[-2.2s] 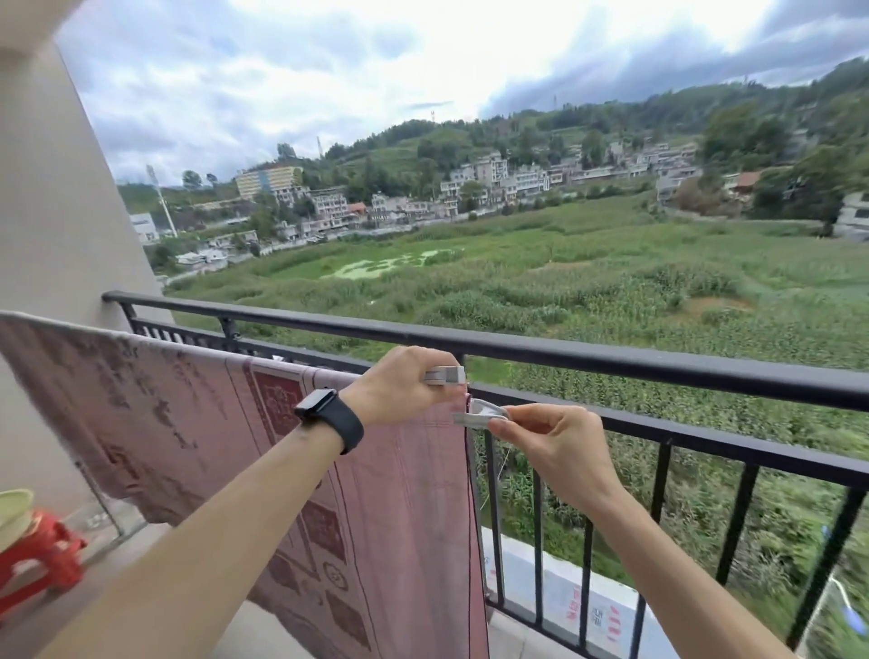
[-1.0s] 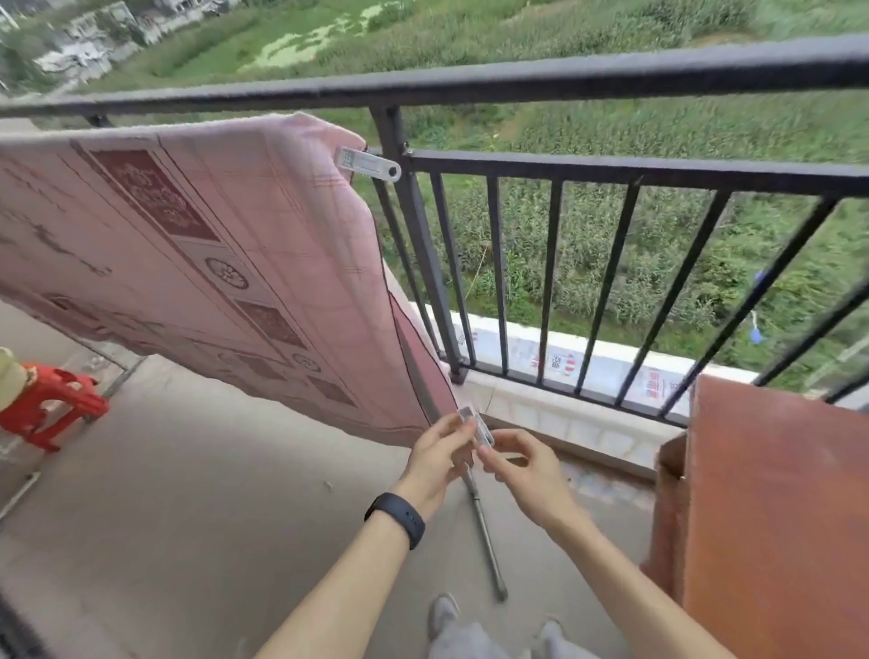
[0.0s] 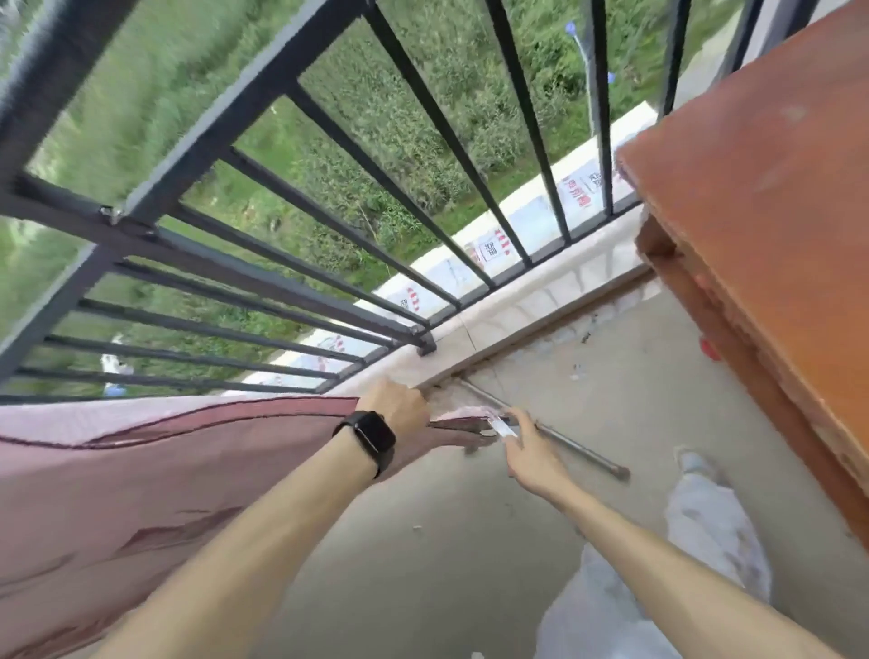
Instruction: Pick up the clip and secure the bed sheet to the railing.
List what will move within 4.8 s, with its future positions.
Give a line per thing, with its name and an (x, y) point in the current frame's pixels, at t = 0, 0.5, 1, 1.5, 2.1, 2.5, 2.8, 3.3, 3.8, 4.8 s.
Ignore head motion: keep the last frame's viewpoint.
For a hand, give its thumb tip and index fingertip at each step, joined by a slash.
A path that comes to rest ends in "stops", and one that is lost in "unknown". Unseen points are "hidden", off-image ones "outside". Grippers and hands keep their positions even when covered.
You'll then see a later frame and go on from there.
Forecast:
grey plastic clip: (502, 427) (476, 390) (468, 400) (486, 402) (491, 398) (539, 394) (536, 404) (528, 409) (525, 410) (504, 410)
pink patterned bed sheet: (163, 503) (147, 503) (184, 529) (224, 524) (281, 515) (298, 505) (307, 499) (307, 495) (316, 486) (330, 483)
left hand: (452, 413)/(411, 415) (426, 405)/(408, 408) (452, 416)/(453, 413) (455, 406)/(455, 414) (486, 404)/(486, 406) (489, 411)/(486, 405) (493, 407)/(492, 412) stops
right hand: (506, 438)/(496, 420) (460, 453)/(464, 397) (471, 420)/(466, 416) (487, 442)/(484, 410) (494, 418)/(496, 417) (540, 408)/(528, 407) (540, 407)/(555, 422) (534, 409)/(549, 412) (527, 416)/(524, 401) (512, 413)/(503, 407)

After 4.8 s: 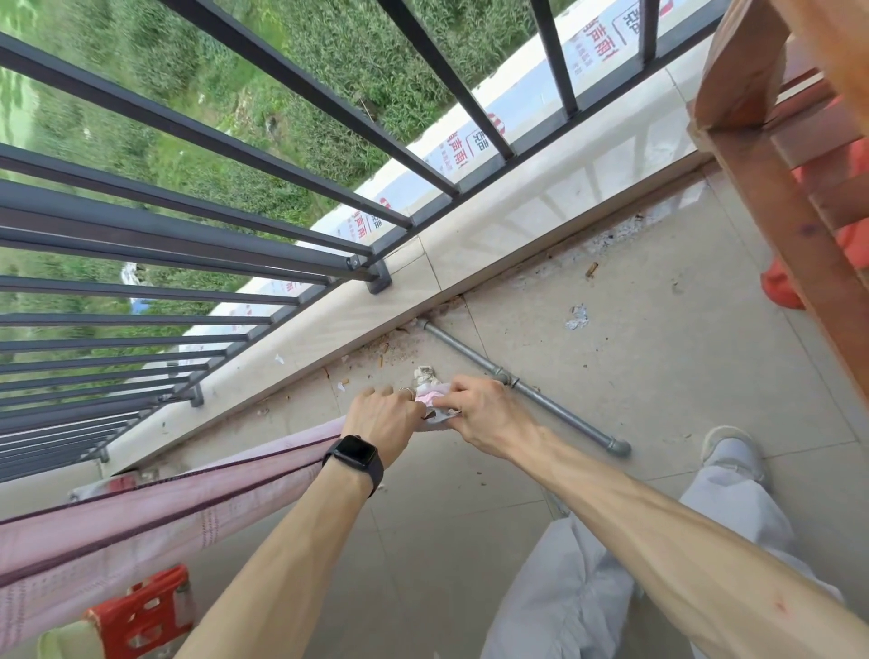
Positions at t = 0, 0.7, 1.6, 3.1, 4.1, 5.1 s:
grey plastic clip: (439, 404) (426, 427) hidden hidden hidden hidden
pink patterned bed sheet: (176, 510) (33, 560) (9, 419) stops
left hand: (413, 406)/(416, 409) (399, 471)/(407, 454) unknown
right hand: (445, 413)/(434, 401) (488, 442)/(481, 421) unknown

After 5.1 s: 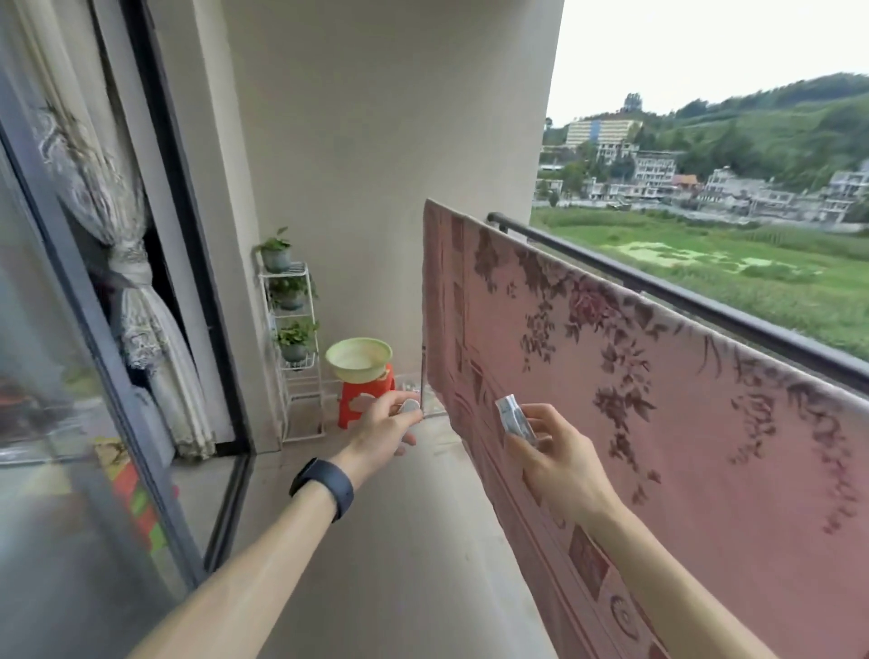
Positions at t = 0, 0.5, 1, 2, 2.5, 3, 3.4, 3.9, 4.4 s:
grey plastic clip: (516, 420) (450, 286) (414, 242) (428, 191) stops
grey plastic clip: (407, 406) (386, 299) hidden hidden hidden hidden hidden hidden hidden
pink patterned bed sheet: (638, 421) (638, 421) (638, 421) (638, 421) (418, 221) (428, 236) (432, 237) (407, 213) (413, 215)
left hand: (424, 411)/(421, 399) (392, 287)/(393, 282) (366, 245)/(372, 250) (418, 206)/(419, 208) (428, 210)/(430, 211) (424, 235)/(429, 235) (424, 238)/(424, 241) (427, 197)/(430, 198) (427, 203)/(431, 205)
right hand: (509, 433)/(508, 416) (449, 291)/(443, 273) (409, 239)/(405, 240) (419, 192)/(427, 189) (423, 195)/(426, 196) (423, 194)/(425, 192) (422, 197)/(430, 196) (426, 190)/(430, 193) (423, 189)/(428, 186)

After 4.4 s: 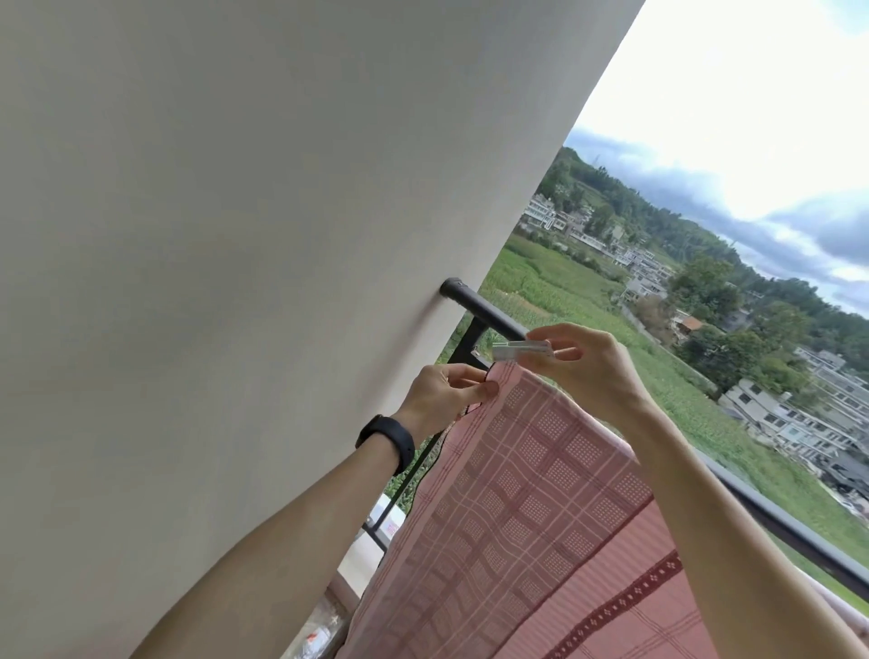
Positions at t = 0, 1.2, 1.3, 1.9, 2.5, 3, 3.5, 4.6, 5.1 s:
grey plastic clip: (521, 351) (499, 343) (499, 344) (496, 352) (492, 360) (492, 360) hidden hidden hidden
grey plastic clip: hidden hidden hidden (412, 420) (385, 607) outside (412, 612) hidden hidden
pink patterned bed sheet: (550, 537) (542, 519) (545, 516) (544, 558) (544, 558) (544, 558) (488, 532) (438, 539) (444, 540)
left hand: (496, 386)/(490, 384) (503, 371)/(498, 371) (503, 372)/(497, 370) (421, 395)/(436, 390) (382, 581)/(383, 563) (395, 641)/(388, 629) (385, 596)/(374, 533) (359, 595)/(355, 588) (307, 636)/(307, 639)
right hand: (519, 353)/(525, 333) (491, 327)/(491, 303) (489, 328)/(481, 311) (466, 340)/(471, 304) (394, 616)/(381, 615) outside/(384, 643) (406, 623)/(410, 605) (381, 549)/(386, 552) (378, 544)/(382, 553)

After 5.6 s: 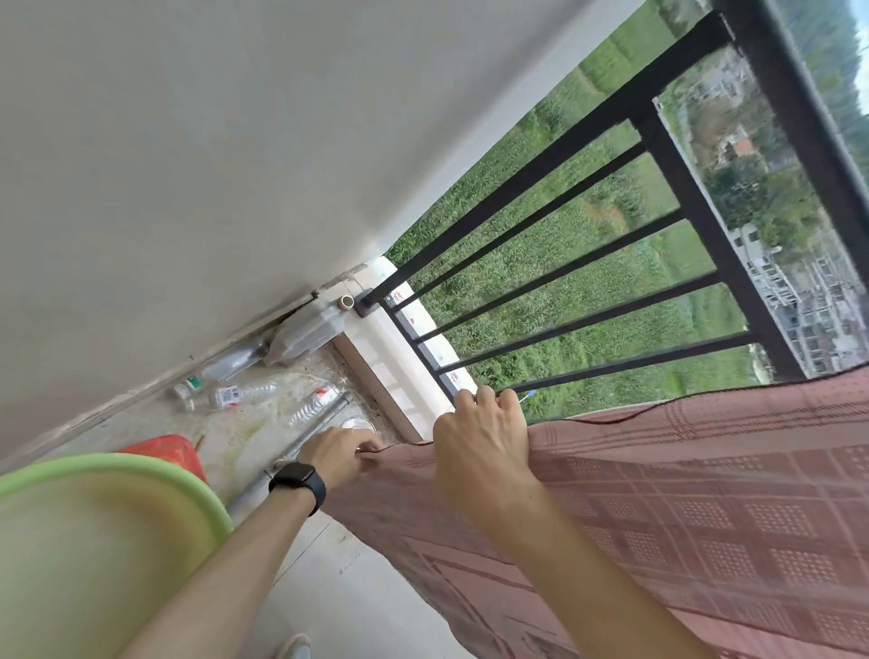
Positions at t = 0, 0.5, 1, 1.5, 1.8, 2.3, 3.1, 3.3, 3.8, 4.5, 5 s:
grey plastic clip: hidden hidden hidden hidden hidden hidden (333, 410) (334, 424) (335, 434) stops
pink patterned bed sheet: (665, 523) (546, 510) (519, 505) (476, 491) (475, 495) (475, 494) (449, 501) (445, 497) (443, 502) (449, 514) (450, 518)
left hand: (371, 453)/(382, 451) (372, 458)/(379, 446) (360, 456)/(373, 452) (356, 453)/(357, 441) (322, 464)/(340, 454) (339, 456)/(347, 462) (351, 446)/(355, 445) (349, 448)/(352, 446) (352, 447)/(345, 449) (347, 454)/(350, 450) (343, 453)/(345, 453)
right hand: (452, 439)/(448, 447) (371, 447)/(393, 427) (374, 436)/(376, 432) (359, 440)/(359, 443) (365, 438)/(355, 448) (359, 444)/(357, 442) (318, 405)/(333, 397) (326, 412)/(337, 406) (330, 410)/(336, 412) (355, 443)/(339, 417) (355, 437)/(354, 435)

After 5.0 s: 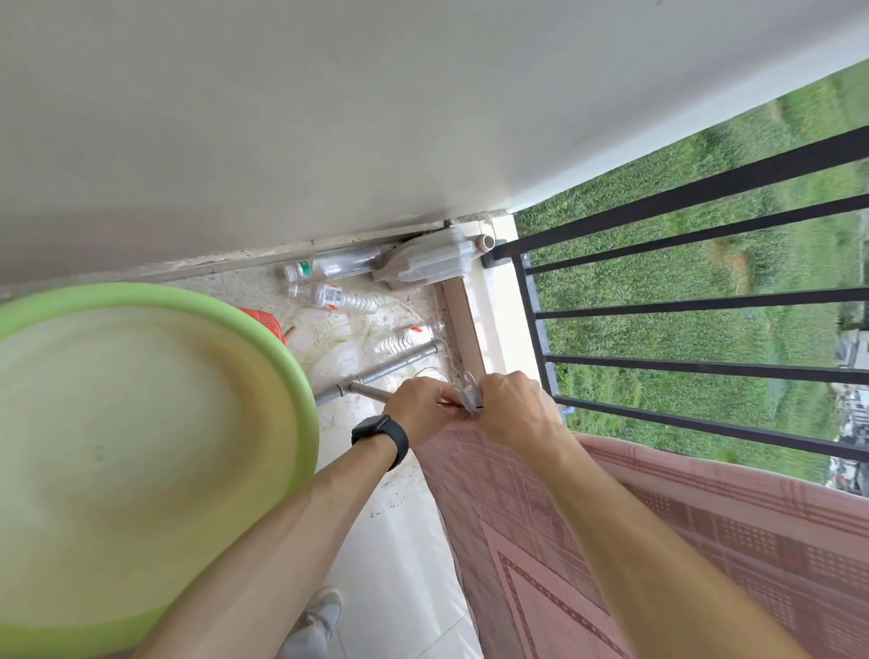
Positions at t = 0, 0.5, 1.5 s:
grey plastic clip: (470, 394) (496, 388) hidden
pink patterned bed sheet: (577, 550) (683, 568) hidden
left hand: (467, 412)/(475, 415) (447, 423)/(436, 427) unknown
right hand: (493, 400)/(490, 396) (482, 426)/(471, 401) unknown

